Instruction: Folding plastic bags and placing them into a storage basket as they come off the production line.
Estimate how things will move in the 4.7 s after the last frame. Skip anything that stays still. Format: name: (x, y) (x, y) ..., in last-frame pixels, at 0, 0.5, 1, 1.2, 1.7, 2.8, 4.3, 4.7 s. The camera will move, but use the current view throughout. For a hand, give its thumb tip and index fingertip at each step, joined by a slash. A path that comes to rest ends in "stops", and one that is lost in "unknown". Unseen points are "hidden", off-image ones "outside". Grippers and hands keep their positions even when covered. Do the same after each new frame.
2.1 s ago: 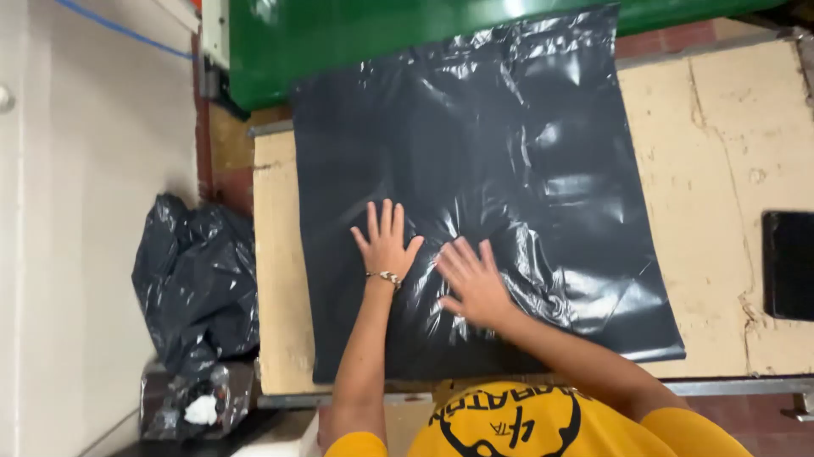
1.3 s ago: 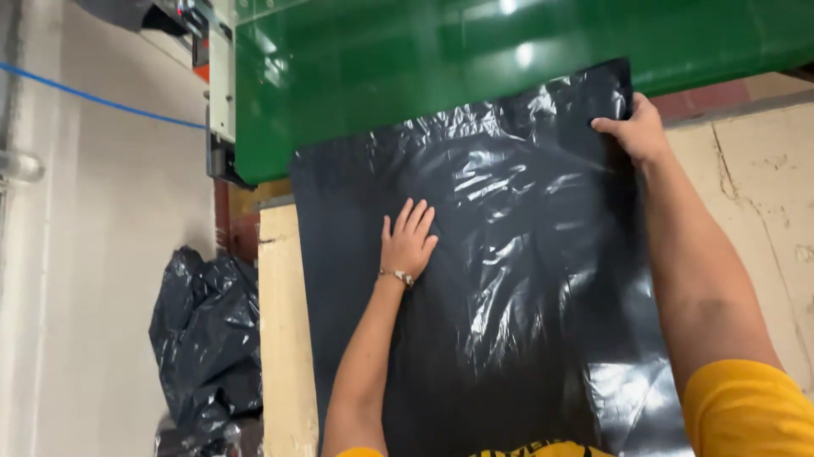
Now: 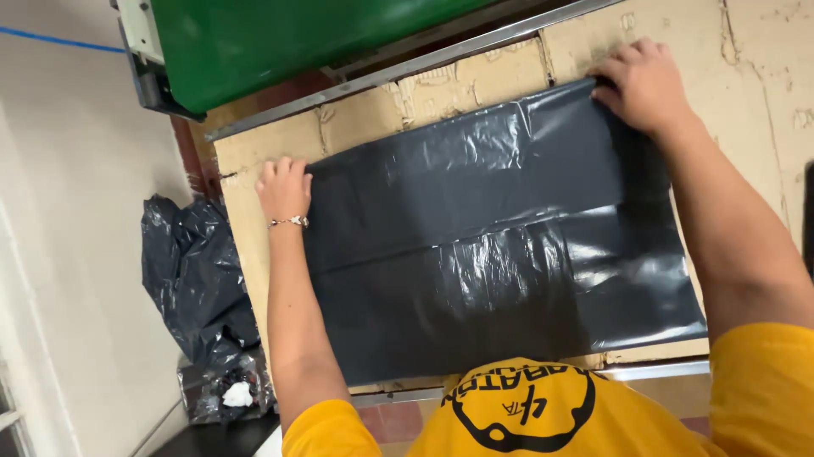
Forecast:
black plastic bag: (496, 241) (480, 241) (479, 241) (475, 240) (482, 247) (508, 273) outside outside
left hand: (308, 177)/(304, 167) (291, 300)/(293, 296) (393, 324)/(378, 312) (482, 312)/(474, 283) (488, 259)/(474, 221) (455, 271)/(463, 284) outside outside
right hand: (593, 92)/(594, 69) (690, 220)/(700, 231) (566, 308)/(582, 277) (433, 329)/(433, 275) (444, 260)/(464, 208) (474, 370)/(462, 354) outside outside

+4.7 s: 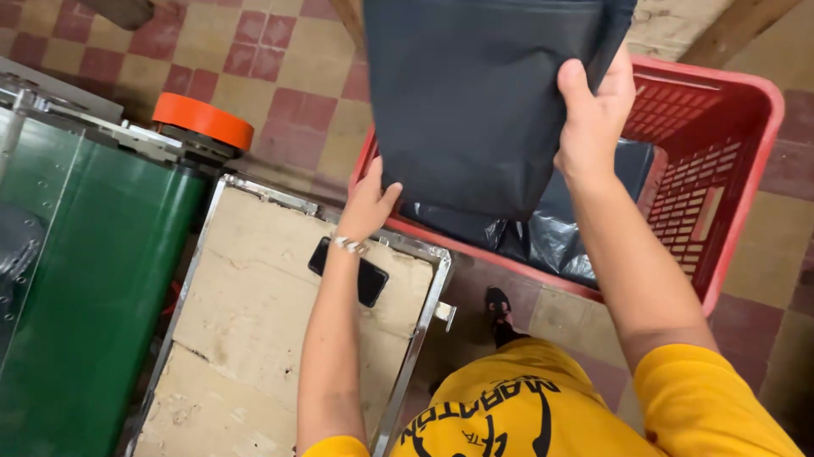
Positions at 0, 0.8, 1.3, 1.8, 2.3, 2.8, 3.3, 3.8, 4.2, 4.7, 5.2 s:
black plastic bag: (483, 102) (488, 168) (487, 156) (487, 156) hidden hidden hidden hidden hidden hidden hidden
left hand: (397, 183)/(390, 144) (429, 196)/(430, 178) (346, 365)/(344, 351) outside outside outside outside outside outside outside (196, 456)/(199, 450)
right hand: (570, 61)/(589, 25) (521, 140)/(560, 97) (444, 218)/(435, 183) (299, 315)/(293, 306) (278, 417)/(263, 390) (278, 410)/(268, 384) (276, 407)/(264, 387) (283, 397)/(269, 381) (286, 396)/(271, 380) (286, 399)/(272, 384) (291, 396)/(287, 387)

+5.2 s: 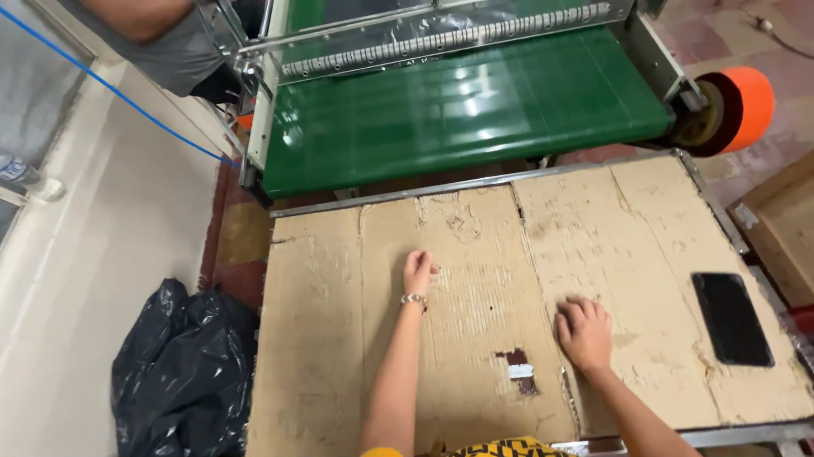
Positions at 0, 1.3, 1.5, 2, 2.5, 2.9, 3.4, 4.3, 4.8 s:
black plastic bag: (426, 23) (437, 188) (424, 290) (439, 239) (444, 234) (456, 262) (454, 273) (456, 286) (461, 284)
left hand: (429, 251)/(428, 250) (388, 309)/(385, 291) (348, 238)/(347, 222) (322, 130)/(336, 109) (321, 355)/(313, 371) (304, 385)/(302, 391) (481, 414)/(474, 379) (423, 258)/(412, 232) (400, 212)/(409, 216)
right hand: (556, 315)/(559, 305) (583, 279)/(630, 255) (630, 320)/(625, 315) (633, 231)/(629, 213) (608, 321)/(622, 309) (643, 340)/(649, 317) (474, 429)/(473, 384) (473, 242)/(474, 214) (536, 159)/(544, 152)

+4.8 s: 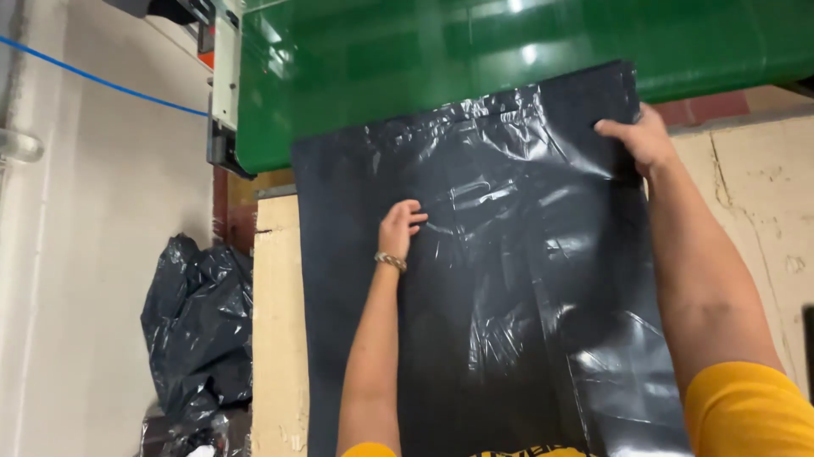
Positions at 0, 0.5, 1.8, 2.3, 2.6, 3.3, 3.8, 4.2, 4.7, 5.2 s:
black plastic bag: (481, 279) (497, 332) (511, 349) (509, 374) (494, 357) (497, 356) (501, 353) (491, 358) (518, 405) (572, 358)
left hand: (406, 205)/(418, 205) (300, 249)/(295, 250) (342, 263)/(336, 246) (277, 368)/(286, 350) (327, 431)/(334, 426) (398, 384)/(364, 360) (440, 339)/(410, 300) (394, 427)/(387, 392) (478, 412)/(476, 411) (471, 345)/(464, 347)
right hand: (596, 129)/(608, 114) (647, 260)/(635, 250) (612, 229)/(621, 202) (728, 301)/(749, 321) (687, 415)/(685, 413) (545, 392)/(577, 342) (526, 331)/(550, 287) (515, 372)/(537, 329) outside/(464, 455) (556, 445)/(555, 429)

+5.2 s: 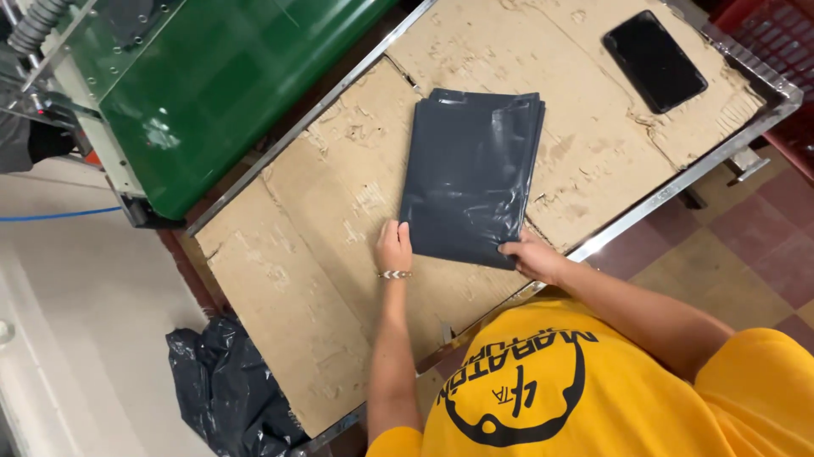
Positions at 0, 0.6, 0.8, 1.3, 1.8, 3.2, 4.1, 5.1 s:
black plastic bag: (473, 178) (471, 180) (471, 182) (527, 160) outside outside outside outside
left hand: (403, 221)/(402, 229) (404, 210)/(399, 223) (413, 191)/(395, 199) (505, 151)/(496, 142) outside outside (772, 136)/(761, 150) (422, 291)/(423, 286)
right hand: (496, 243)/(493, 236) (506, 240)/(507, 248) (508, 242)/(513, 251) (560, 188)/(564, 168) outside outside outside (602, 76)/(650, 36)

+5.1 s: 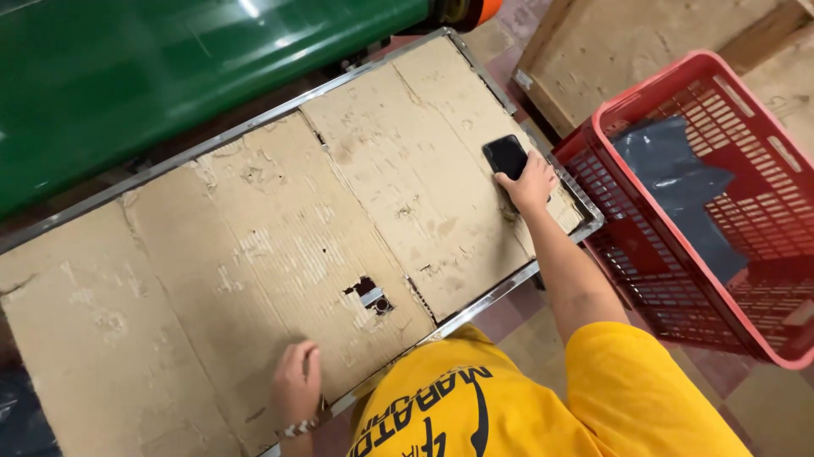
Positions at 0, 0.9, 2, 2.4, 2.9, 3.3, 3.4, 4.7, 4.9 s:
black plastic bag: outside outside outside outside outside outside outside (163, 252) (226, 345)
left hand: (314, 351)/(315, 346) (281, 315)/(284, 313) (281, 316)/(284, 314) (279, 318)/(283, 318) (279, 297)/(278, 295) (246, 196)/(255, 204) (238, 187)/(251, 196) (240, 377)/(207, 381) unknown
right hand: (495, 174)/(530, 152) (395, 232)/(406, 200) (397, 234)/(406, 205) (396, 238)/(404, 205) (395, 239)/(403, 208) (400, 246)/(406, 215) (400, 246)/(406, 216) (411, 207)/(431, 163) (472, 239)/(464, 242)

